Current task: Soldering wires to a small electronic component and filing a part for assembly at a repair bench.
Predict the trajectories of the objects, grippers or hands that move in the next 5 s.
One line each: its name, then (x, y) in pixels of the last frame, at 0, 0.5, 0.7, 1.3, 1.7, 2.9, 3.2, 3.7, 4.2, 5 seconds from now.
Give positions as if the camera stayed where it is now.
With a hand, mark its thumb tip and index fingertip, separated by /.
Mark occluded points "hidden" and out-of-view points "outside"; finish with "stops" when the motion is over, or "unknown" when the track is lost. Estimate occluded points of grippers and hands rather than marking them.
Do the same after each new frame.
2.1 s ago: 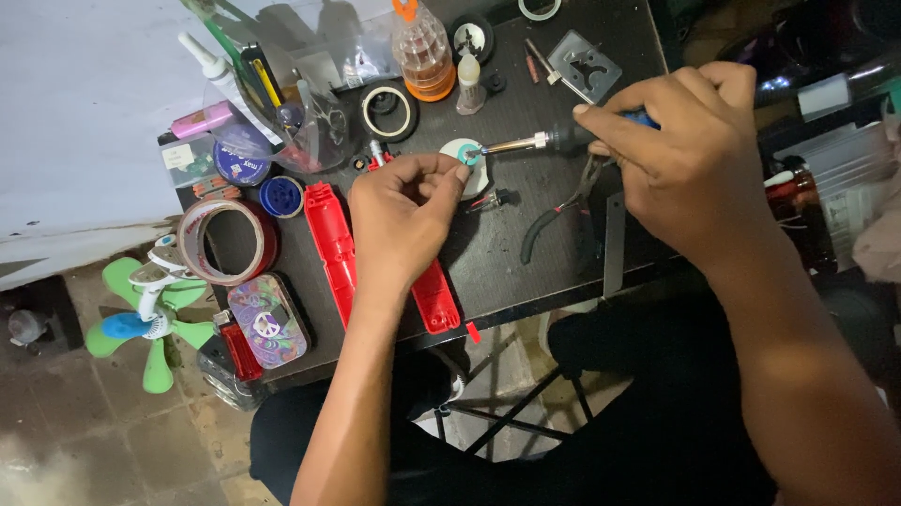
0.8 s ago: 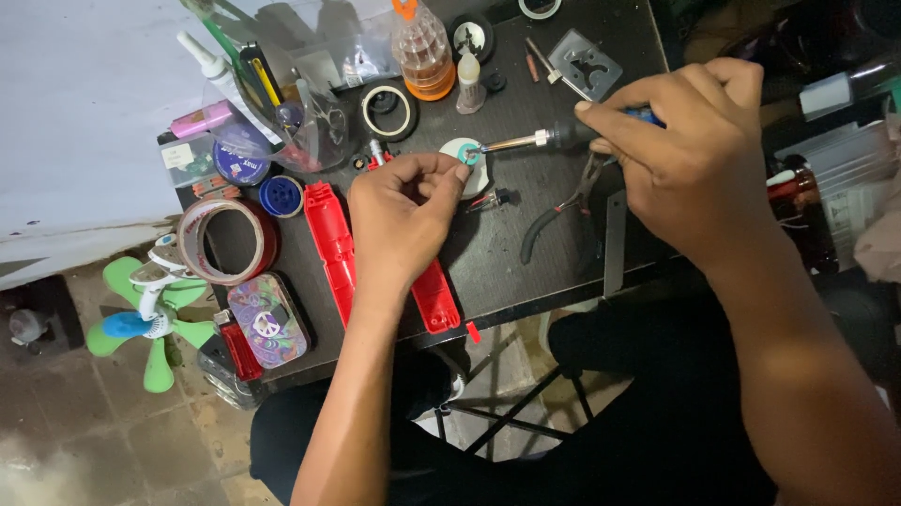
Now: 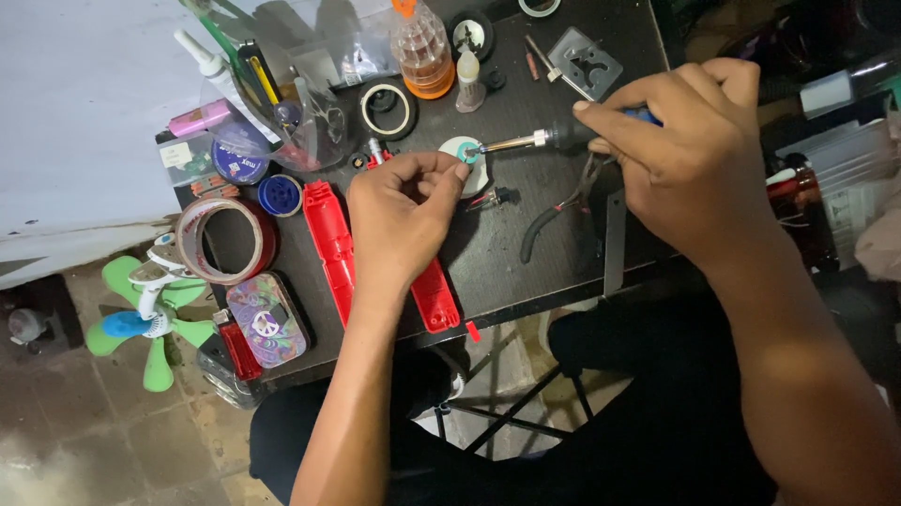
blue-handled soldering iron: (598, 128) (598, 131) (598, 130) (607, 121) (605, 122) (607, 122) (607, 122) (608, 123) (632, 105) (661, 219)
left hand: (460, 169)/(463, 171) (458, 170)/(463, 172) (459, 169)/(463, 173) (459, 169)/(464, 173) (461, 168)/(465, 171) (460, 168)/(464, 172) (460, 169)/(464, 172) (459, 168)/(464, 172) (457, 169)/(459, 169) (640, 225)/(612, 182)
right hand: (605, 111)/(579, 111) (602, 117)/(581, 111) (602, 115)/(580, 114) (597, 117)/(590, 107) (598, 115)/(590, 107) (595, 115)/(592, 104) (596, 114)/(591, 104) (597, 117)/(593, 104) (629, 113)/(626, 74) (659, 239)/(699, 209)

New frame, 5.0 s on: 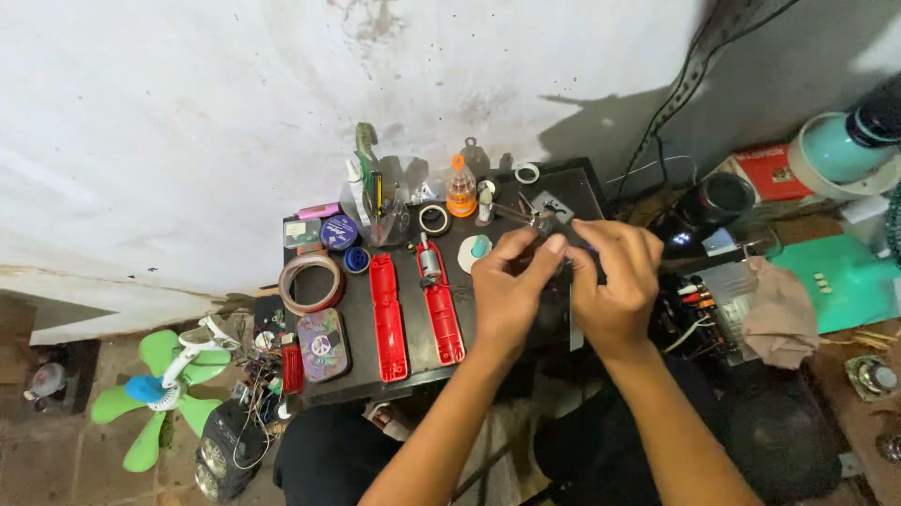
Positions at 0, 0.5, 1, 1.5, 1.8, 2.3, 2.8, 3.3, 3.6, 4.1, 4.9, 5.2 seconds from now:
blue-handled soldering iron: (566, 236) (584, 241) (632, 194) (609, 205) (595, 193) (566, 188) (551, 162) (553, 180) (554, 183) (550, 184) stops
small black switch with wires: (489, 294) (489, 294) (489, 294) (490, 303) (481, 267) (487, 271) (495, 282) (487, 277) (500, 290) stops
left hand: (558, 240)/(549, 230) (573, 236)/(555, 229) (481, 298)/(473, 281) (483, 286)/(481, 285) (467, 246)/(469, 246) (464, 235)/(470, 237) (465, 237)/(468, 240) (463, 234)/(465, 240) (472, 237)/(474, 244) stops
right hand: (563, 239)/(574, 224) (603, 260)/(582, 243) (641, 188)/(623, 181) (611, 199)/(605, 187) (598, 185)/(588, 175) (567, 181)/(574, 166) (547, 162)/(558, 141) (552, 178)/(560, 162) (552, 181)/(562, 164) (547, 184)/(557, 164) (545, 185)/(553, 169) (543, 186)/(551, 169)

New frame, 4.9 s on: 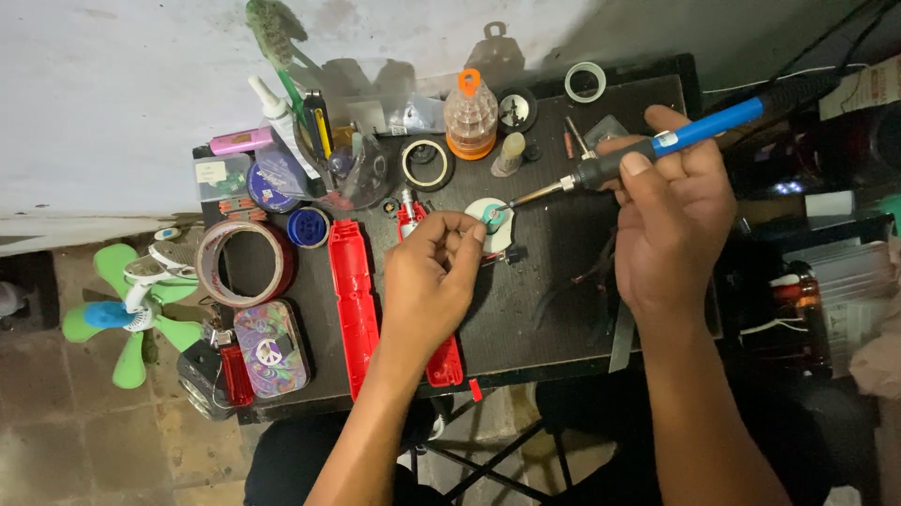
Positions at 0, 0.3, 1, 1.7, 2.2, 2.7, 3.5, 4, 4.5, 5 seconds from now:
right hand: (633, 160)/(648, 112) (628, 160)/(645, 113) (621, 161)/(640, 114) (620, 161)/(642, 124) (621, 172)/(648, 133) stops

